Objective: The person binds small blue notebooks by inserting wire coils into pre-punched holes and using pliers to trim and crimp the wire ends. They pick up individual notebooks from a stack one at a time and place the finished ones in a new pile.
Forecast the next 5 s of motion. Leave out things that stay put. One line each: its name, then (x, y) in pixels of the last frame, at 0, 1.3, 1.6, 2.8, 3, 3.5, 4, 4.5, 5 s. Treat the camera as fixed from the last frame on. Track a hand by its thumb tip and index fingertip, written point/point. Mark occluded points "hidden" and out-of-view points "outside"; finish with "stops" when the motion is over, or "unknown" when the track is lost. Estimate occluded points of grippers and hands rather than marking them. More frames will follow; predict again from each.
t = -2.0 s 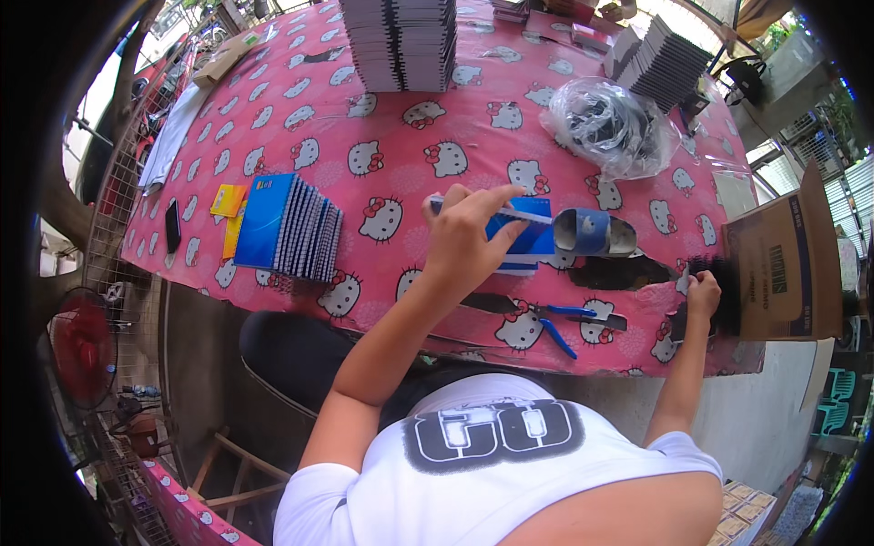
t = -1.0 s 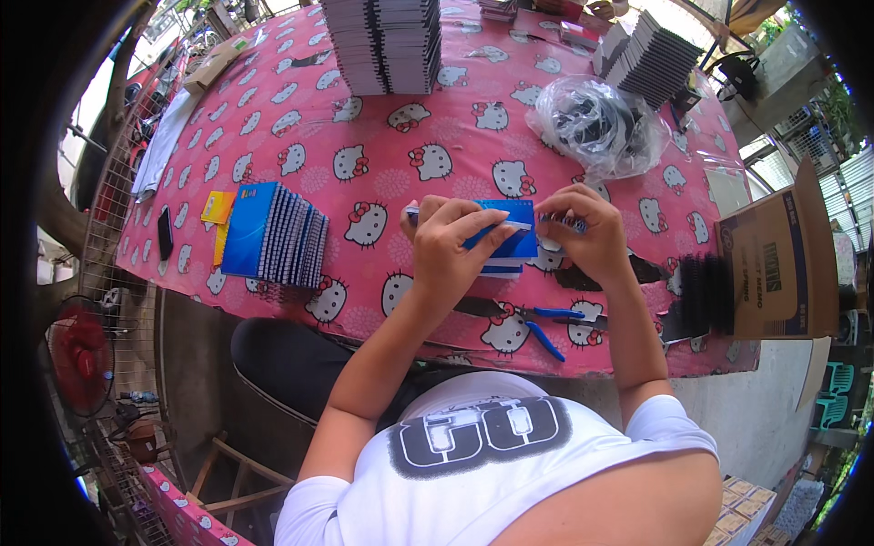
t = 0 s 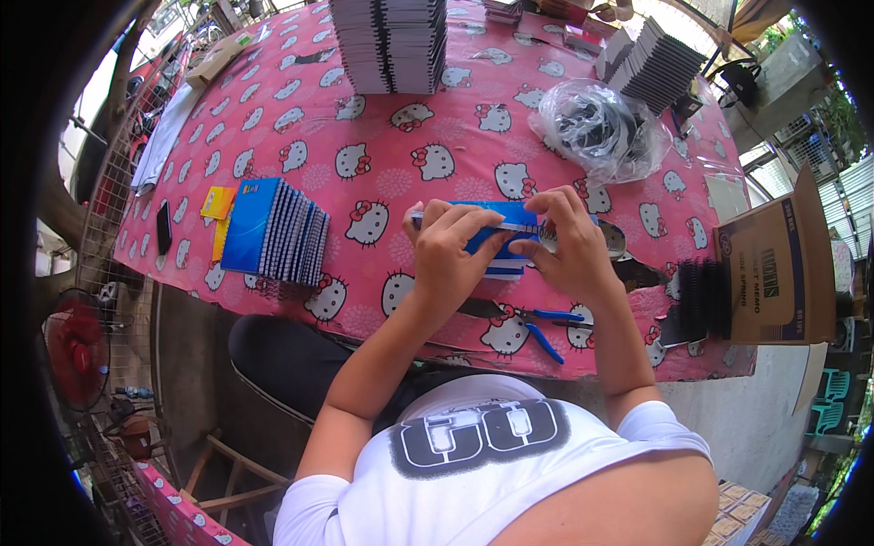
blue notebook: (489, 231) (501, 224) (492, 225) (474, 218) (474, 215) (248, 214) stops
blue notebook: (508, 251) (508, 251) (508, 251) (508, 251) (508, 251) (508, 251) (508, 251) (465, 234) (488, 223)
blue slide sandal: (604, 239) (633, 201) (535, 165) (573, 235) stops
blue-handled pliers: (534, 325) (534, 325) (534, 325) (537, 292) (515, 279) (532, 316) stops
black wire coil: (544, 232) (558, 229) (529, 210) (505, 219) (504, 215) hidden hidden hidden hidden
left hand: (501, 234)/(496, 221) (521, 226)/(505, 202) (483, 207)/(470, 184) (484, 251)/(486, 243) (481, 248)/(485, 240) (210, 233)/(209, 245) (209, 236)/(200, 233) (373, 213)/(373, 193) (449, 211)/(448, 169)
right hand: (523, 234)/(529, 217) (580, 201)/(572, 177) (555, 187)/(546, 163) (533, 308)/(544, 272) (508, 291)/(513, 258) (530, 319)/(533, 297) (454, 256)/(442, 252) (459, 241)/(445, 239) (544, 209)/(565, 170)

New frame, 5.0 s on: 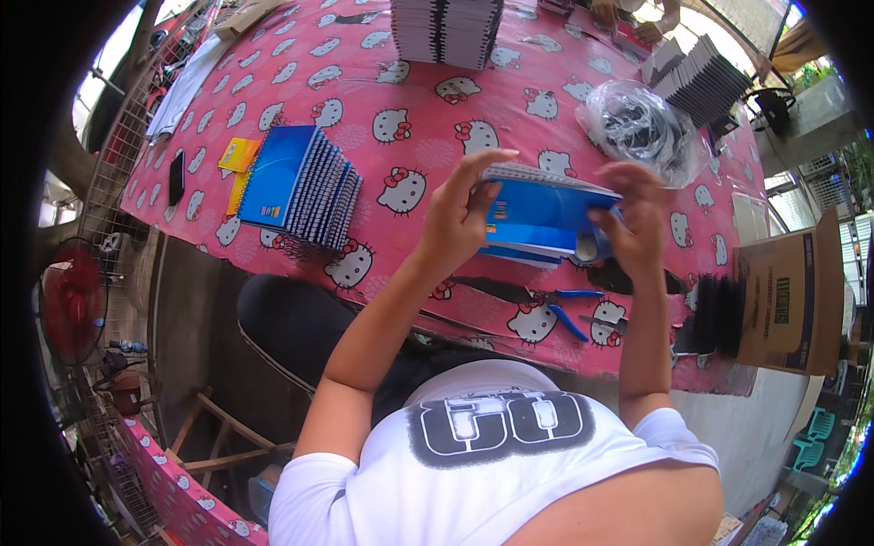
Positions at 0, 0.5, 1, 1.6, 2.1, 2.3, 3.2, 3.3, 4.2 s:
blue notebook: (546, 207) (522, 217) (542, 219) (531, 220) (534, 219) (537, 219) (546, 207) (556, 212) (536, 216)
blue slide sandal: (594, 243) (594, 243) (594, 243) (594, 243) (594, 243) (594, 243) (602, 235) (601, 218) (623, 168)
black wire coil: hidden hidden hidden (602, 235) (586, 225) (584, 225) (642, 226) (600, 220) (568, 201)
left hand: (496, 190)/(504, 146) (526, 215)/(535, 183) (549, 221)/(551, 210) (552, 229)/(546, 215) (547, 223)/(542, 204) (547, 225)/(544, 203) (560, 214)/(562, 192) (559, 214)/(557, 193) (526, 192)/(512, 166)
right hand: (591, 202)/(617, 167) (536, 231)/(554, 211) (684, 290)/(689, 282) (585, 240)/(585, 222) (575, 224)/(584, 210) (578, 217)/(584, 206) (632, 239)/(624, 217) (630, 235)/(625, 213) (590, 188)/(591, 170)

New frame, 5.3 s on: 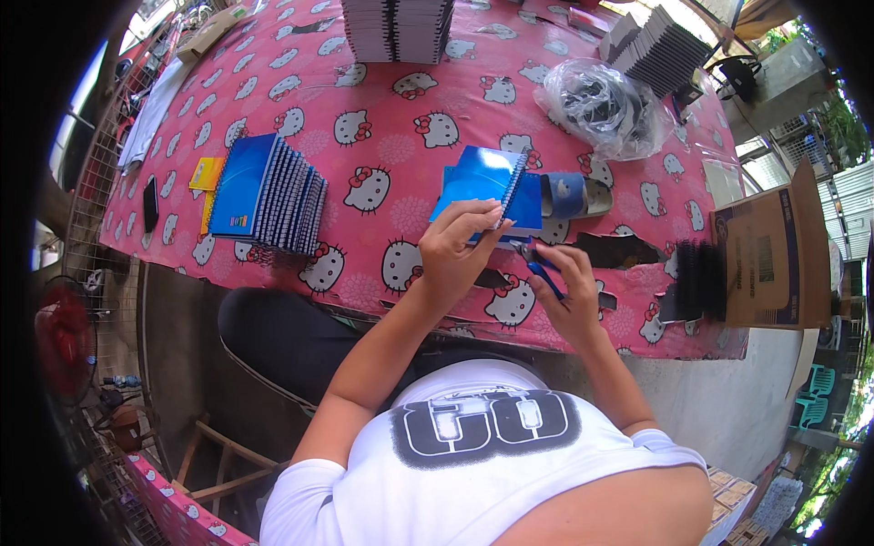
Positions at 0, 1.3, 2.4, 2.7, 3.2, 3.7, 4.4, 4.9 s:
blue notebook: (478, 186) (255, 194) (241, 184) stops
blue notebook: (526, 206) (526, 206) (505, 194) (498, 198) (508, 192) (496, 195) stops
blue-handled pliers: (538, 265) (540, 288) stops
black wire coil: hidden hidden hidden hidden (675, 255) (582, 192) (567, 197) (550, 192)
left hand: (503, 223)/(499, 214) (282, 135)/(297, 116) (459, 182)/(459, 138) (479, 187)/(486, 149) (514, 189)/(514, 164) (517, 195)/(512, 182) stops
right hand: (531, 279)/(540, 246) (456, 227)/(438, 211) (546, 193)/(565, 152) (514, 210)/(528, 190) (672, 256)/(683, 257) (578, 209)/(574, 188) (554, 204)/(552, 190) (541, 200)/(548, 180)

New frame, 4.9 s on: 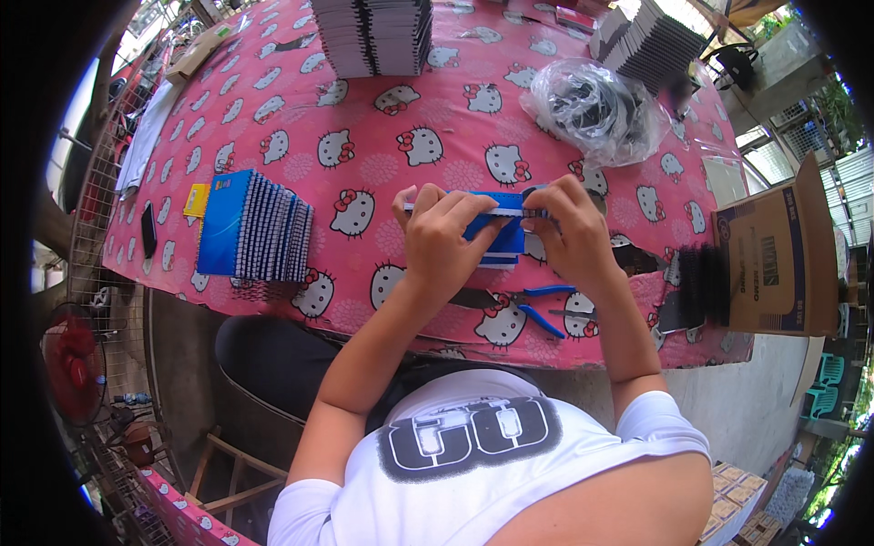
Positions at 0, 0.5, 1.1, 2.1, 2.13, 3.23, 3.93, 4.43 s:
blue notebook: (481, 220) (481, 226) (485, 215) (483, 214) (477, 218) (471, 207) (317, 170) (238, 210)
blue slide sandal: (560, 203) (560, 203) (575, 150) (566, 146) (540, 152) (557, 199) stops
black wire coil: (533, 213) (527, 220) (555, 219) (498, 192) (498, 198) (495, 218) hidden hidden
left hand: (498, 220)/(489, 208) (495, 226)/(489, 214) (509, 216)/(494, 192) (450, 189)/(439, 156) (448, 189)/(438, 157) (479, 248)/(475, 238) (252, 204)/(254, 217) (189, 239)/(190, 232)
right hand: (524, 222)/(530, 200) (514, 220)/(525, 217) (586, 189)/(587, 166) (527, 172)/(523, 152) (525, 171)/(521, 150) (524, 307)/(532, 278) (524, 306)/(531, 281) (444, 261)/(431, 236)

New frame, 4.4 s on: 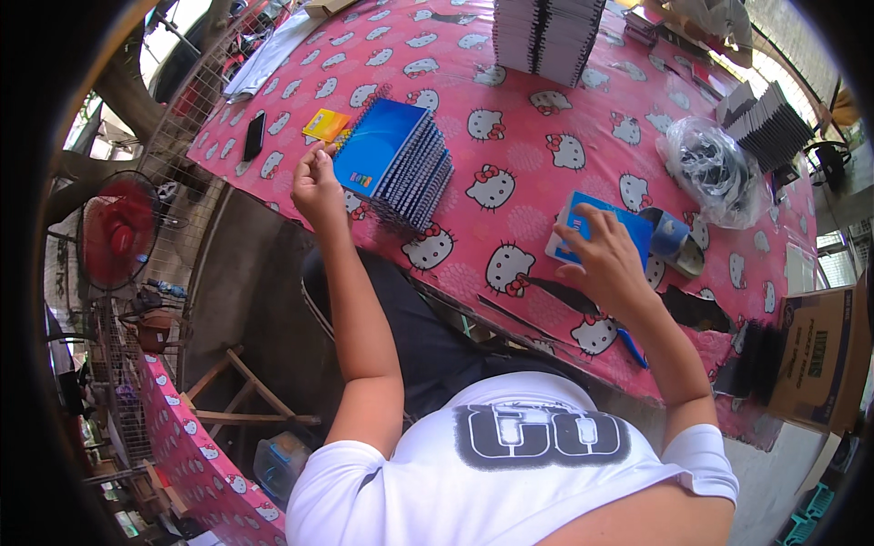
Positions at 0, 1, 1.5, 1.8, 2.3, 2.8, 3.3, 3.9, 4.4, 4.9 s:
blue notebook: (615, 229) (610, 227) (623, 218) (612, 232) (632, 233) (629, 232) (629, 231) (620, 231) stops
black wire coil: hidden hidden hidden hidden hidden (682, 252) (671, 257) (659, 247) (652, 246) (672, 261)
left hand: (320, 150)/(322, 144) (521, 186)/(529, 172) (583, 210)/(589, 174) (580, 218)/(590, 182) (624, 233)/(631, 225) (635, 237)/(632, 226) stops
right hand: (571, 259)/(569, 232) (579, 238)/(564, 228) (638, 241)/(657, 210) (614, 243)/(633, 230) (735, 319)/(744, 320) (662, 252)/(671, 235) (655, 256)/(652, 239) (647, 249)/(657, 240) (643, 247)/(654, 238) (684, 243)/(690, 231)

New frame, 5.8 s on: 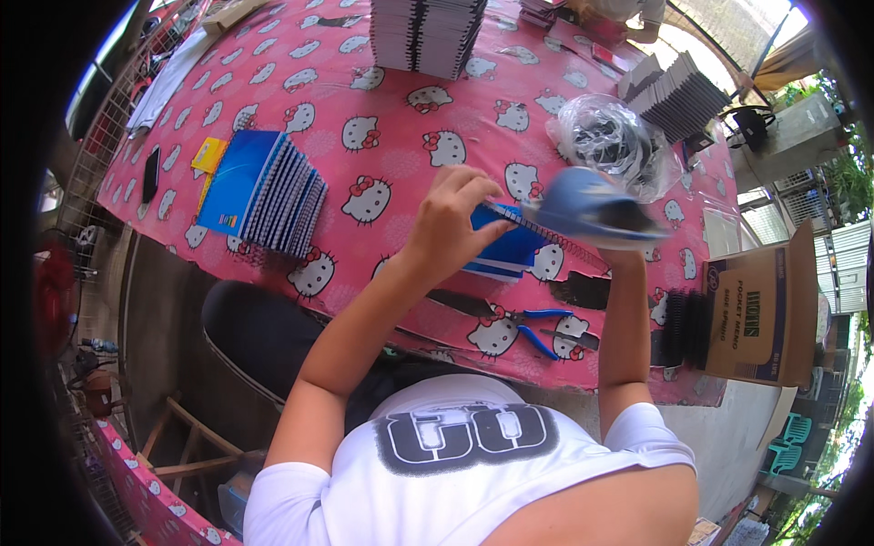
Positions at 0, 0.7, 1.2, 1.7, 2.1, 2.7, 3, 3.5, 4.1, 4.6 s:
blue notebook: (504, 235) (493, 235) (500, 240) (468, 241) (479, 255) (492, 270) (473, 258) (358, 270) (240, 174) (231, 181)
blue slide sandal: (595, 212) (548, 181) (560, 202) (569, 222) stops
black wire coil: (553, 236) (508, 212) (507, 220) (477, 217) (499, 238) (507, 259) (487, 248) (374, 253) hidden hidden
left hand: (509, 223)/(501, 190) (462, 209)/(462, 187) (493, 223)/(492, 203) (463, 233)/(461, 213) (464, 248)/(462, 221) (468, 260)/(471, 232) (457, 260)/(458, 231) (373, 265)/(349, 232) (179, 208)/(206, 174) (152, 241)/(148, 221)
right hand: (565, 211)/(574, 189) (578, 203)/(580, 183) (542, 232)/(549, 211) (450, 268)/(502, 185) (509, 241)/(499, 222) (485, 302)/(481, 250) (465, 266)/(470, 226) (384, 254)/(379, 235) (274, 130)/(279, 105) (444, 241)/(430, 222)

